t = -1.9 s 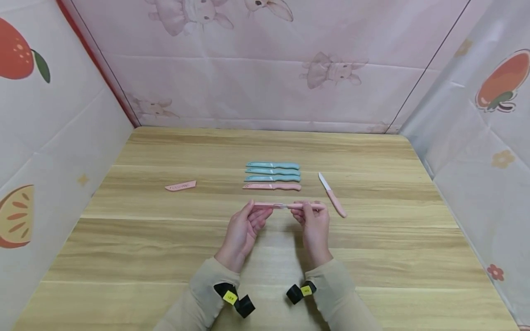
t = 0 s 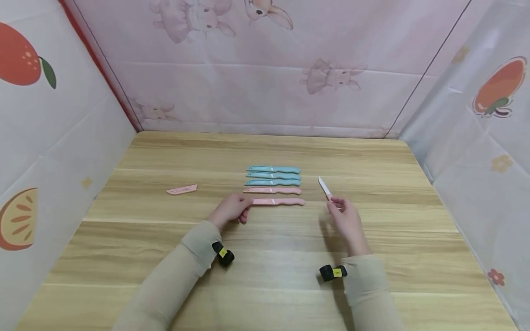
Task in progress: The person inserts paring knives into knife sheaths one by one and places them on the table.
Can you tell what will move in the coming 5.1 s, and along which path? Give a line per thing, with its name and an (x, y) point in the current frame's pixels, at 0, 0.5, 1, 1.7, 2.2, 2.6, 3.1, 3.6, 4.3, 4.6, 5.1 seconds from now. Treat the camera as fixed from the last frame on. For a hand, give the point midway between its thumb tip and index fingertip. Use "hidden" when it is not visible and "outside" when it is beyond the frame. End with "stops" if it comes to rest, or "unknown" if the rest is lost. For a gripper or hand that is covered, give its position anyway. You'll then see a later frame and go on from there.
pink paring knife: (331, 199) (332, 198) (332, 199) (332, 198) (333, 199) (330, 198) (342, 195) (355, 194) (307, 206) stops
pink knife sheath: (182, 189) (182, 189) (182, 189) (186, 188) (193, 181) (206, 185) (229, 196) (245, 206) (256, 210) stops
left hand: (247, 206) (254, 193) (241, 194) (182, 187) (190, 183) (201, 185) (222, 197) (240, 204) (248, 208) stops
right hand: (325, 200) (334, 209) (333, 210) (333, 210) (333, 211) (334, 213) (345, 201) (372, 191) (323, 196) (322, 196) (319, 197)

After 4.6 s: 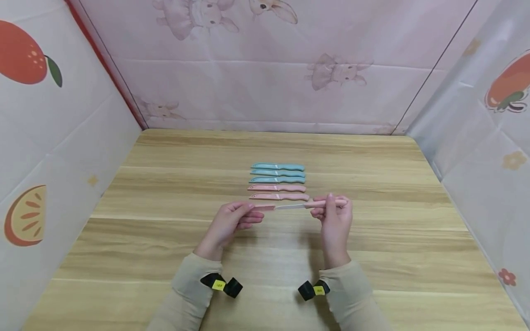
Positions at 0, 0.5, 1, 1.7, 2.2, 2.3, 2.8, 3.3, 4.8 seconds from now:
pink paring knife: (311, 205) (309, 206) (308, 207) (307, 209) (306, 209) stops
right hand: (327, 195) (324, 196) (321, 197) (320, 198) (319, 200) (319, 200) (318, 200) stops

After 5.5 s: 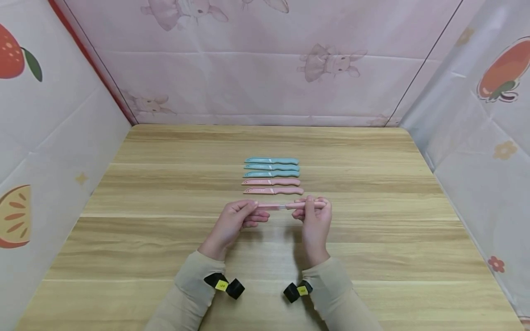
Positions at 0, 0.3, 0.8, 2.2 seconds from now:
pink paring knife: (295, 205) (294, 206) (293, 206) (281, 204)
right hand: (307, 197) (306, 197) (306, 198) (294, 205)

